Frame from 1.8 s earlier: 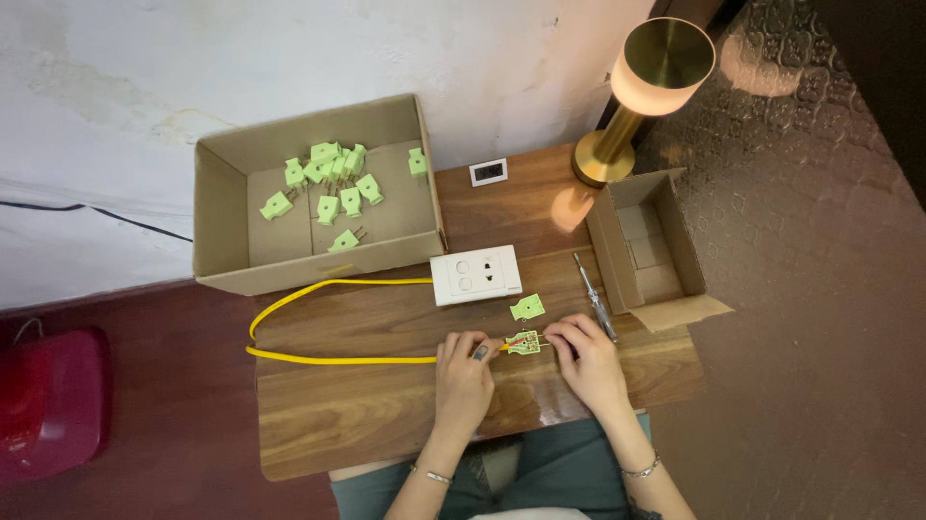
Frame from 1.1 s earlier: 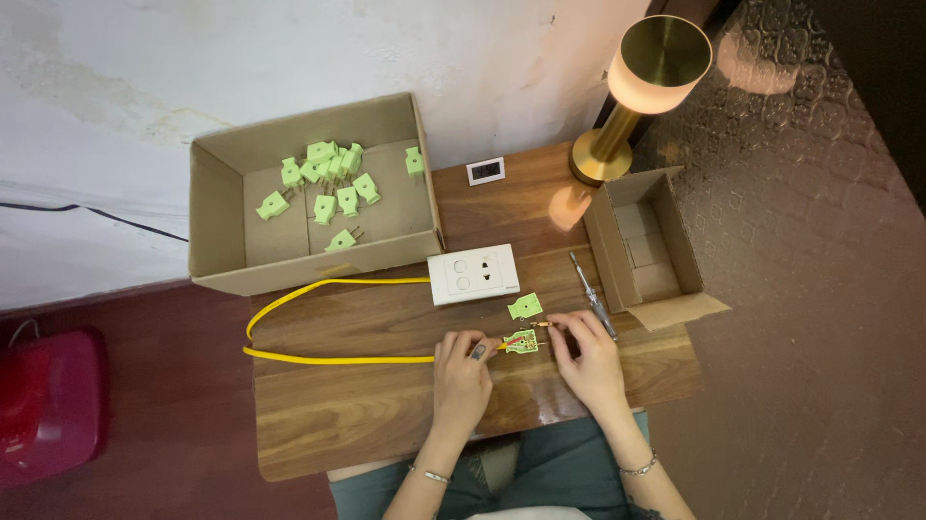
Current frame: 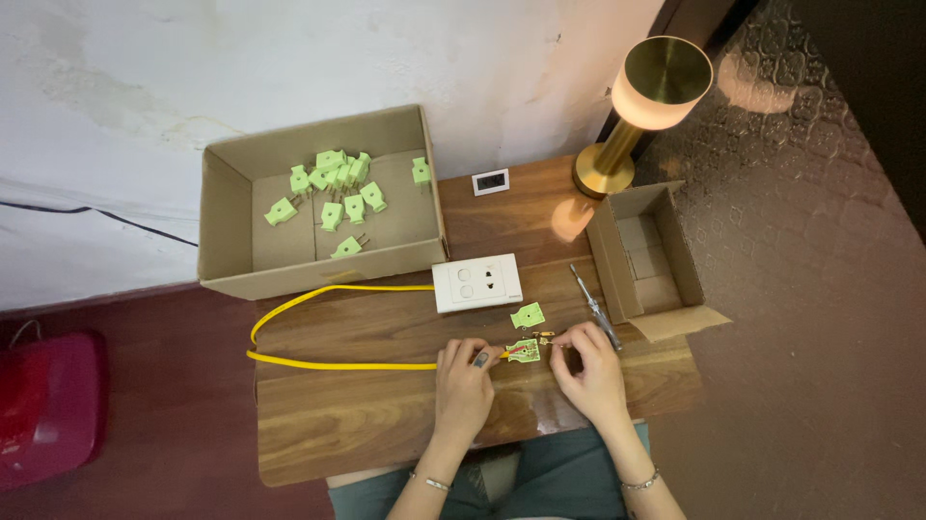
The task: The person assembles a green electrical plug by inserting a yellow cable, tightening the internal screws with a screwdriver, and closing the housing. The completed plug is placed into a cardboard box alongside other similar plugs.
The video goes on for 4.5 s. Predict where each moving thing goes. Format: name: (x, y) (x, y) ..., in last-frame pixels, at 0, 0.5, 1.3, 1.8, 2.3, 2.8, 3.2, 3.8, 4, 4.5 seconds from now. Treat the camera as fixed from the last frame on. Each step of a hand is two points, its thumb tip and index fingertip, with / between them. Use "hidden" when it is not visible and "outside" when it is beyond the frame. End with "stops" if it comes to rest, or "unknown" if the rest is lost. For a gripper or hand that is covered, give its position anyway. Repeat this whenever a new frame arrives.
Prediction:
left hand: (482, 368)/(501, 353) (480, 373)/(500, 354) (472, 335)/(473, 328) (471, 327)/(463, 328) (467, 331)/(461, 327) (523, 366)/(512, 341) stops
right hand: (558, 348)/(556, 350) (537, 361)/(538, 341) (533, 361)/(536, 341) (533, 363)/(535, 342) (533, 363)/(535, 341) (550, 346)/(547, 341) (550, 346)/(549, 341) (546, 353)/(542, 354) stops

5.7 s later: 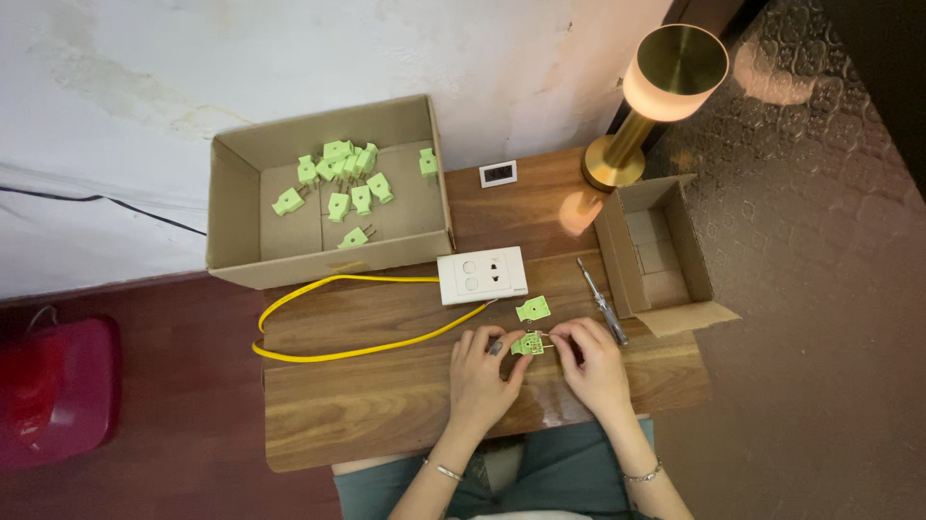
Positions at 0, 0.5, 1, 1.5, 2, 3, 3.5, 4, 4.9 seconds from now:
green plug cover: (532, 309) (532, 309) (532, 309) (532, 309) (532, 309) (538, 308) (543, 306) (546, 312) (530, 345)
right hand: (557, 337)/(553, 337) (553, 339)/(551, 340) (552, 338)/(549, 339) (541, 349)/(540, 339) (549, 341)/(546, 332) (556, 316)/(546, 309) (555, 311)/(553, 295) (547, 328)/(553, 305) (538, 359)/(534, 334)

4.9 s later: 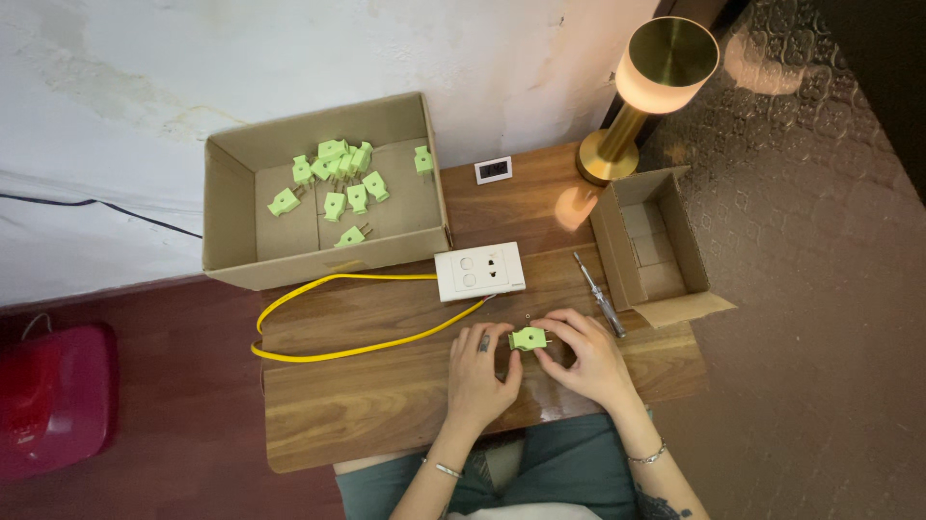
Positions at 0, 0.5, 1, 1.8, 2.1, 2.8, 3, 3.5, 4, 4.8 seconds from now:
left hand: (513, 355)/(513, 330) (508, 355)/(509, 338) (509, 355)/(509, 339) (514, 355)/(512, 336) (518, 346)/(511, 340) (524, 358)/(519, 354) (522, 350)/(518, 349) (513, 335)/(528, 322) (511, 327)/(512, 322) (517, 322)/(511, 324)
right hand: (537, 352)/(532, 328) (535, 353)/(531, 329) (536, 354)/(531, 330) (536, 356)/(531, 332) (534, 353)/(529, 333) (537, 351)/(541, 347) stops

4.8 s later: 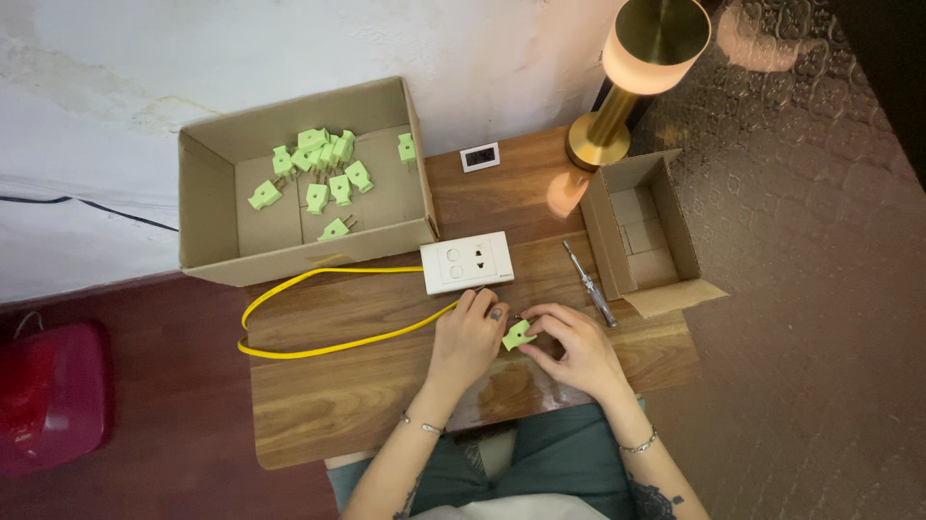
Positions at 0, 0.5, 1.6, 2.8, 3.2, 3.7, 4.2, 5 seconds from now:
green plug body: (517, 337) (520, 336) (523, 335) (518, 339) (516, 340) (495, 315) (493, 313) (513, 317)
left hand: (505, 313)/(500, 315) (505, 326)/(502, 324) (512, 342)/(510, 335) (506, 352)/(514, 341) (503, 349)/(512, 335) (497, 327)/(494, 313) (494, 324)/(493, 309) (517, 331)/(515, 318)
right hand: (523, 347)/(528, 338) (524, 346)/(521, 328) (526, 345)/(520, 322) (526, 349)/(519, 324) (528, 348)/(526, 315) (526, 321)/(519, 317) (526, 316)/(521, 316) (533, 315)/(531, 318)

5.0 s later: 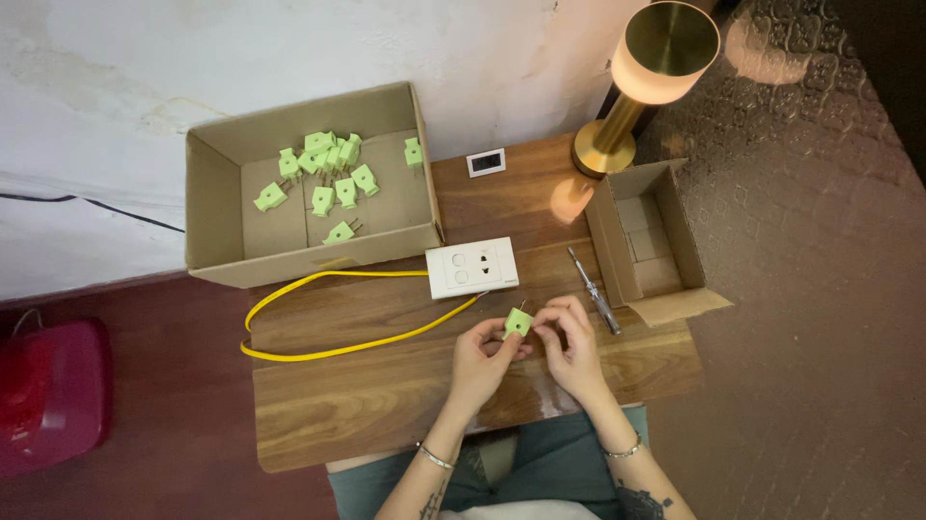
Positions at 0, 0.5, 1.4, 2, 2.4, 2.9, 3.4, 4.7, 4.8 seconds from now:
clear-handled screwdriver: (593, 292) (593, 292) (593, 292) (589, 311) (598, 329) (566, 353) (566, 348) (558, 343) (556, 344)
right hand: (539, 321)/(537, 323) (523, 328)/(524, 330) (570, 325)/(567, 300) (590, 331)/(600, 317) (611, 347)/(611, 332) (590, 365)/(580, 354) (586, 365)/(578, 352) (565, 359)/(568, 342) (566, 360)/(569, 350)

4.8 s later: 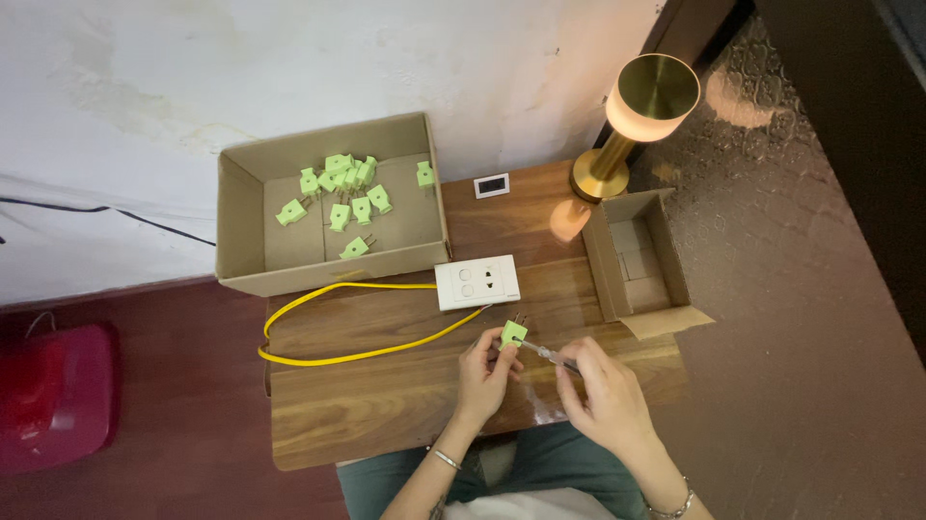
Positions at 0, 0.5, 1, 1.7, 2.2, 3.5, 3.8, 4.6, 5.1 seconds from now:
right hand: (560, 371)/(563, 361) (545, 359)/(568, 364) (543, 366)/(548, 362) (552, 368)/(560, 363) (548, 363)/(565, 367) (551, 361)/(567, 360) (551, 360)/(570, 343) (551, 364)/(561, 353) (551, 350)/(570, 355)

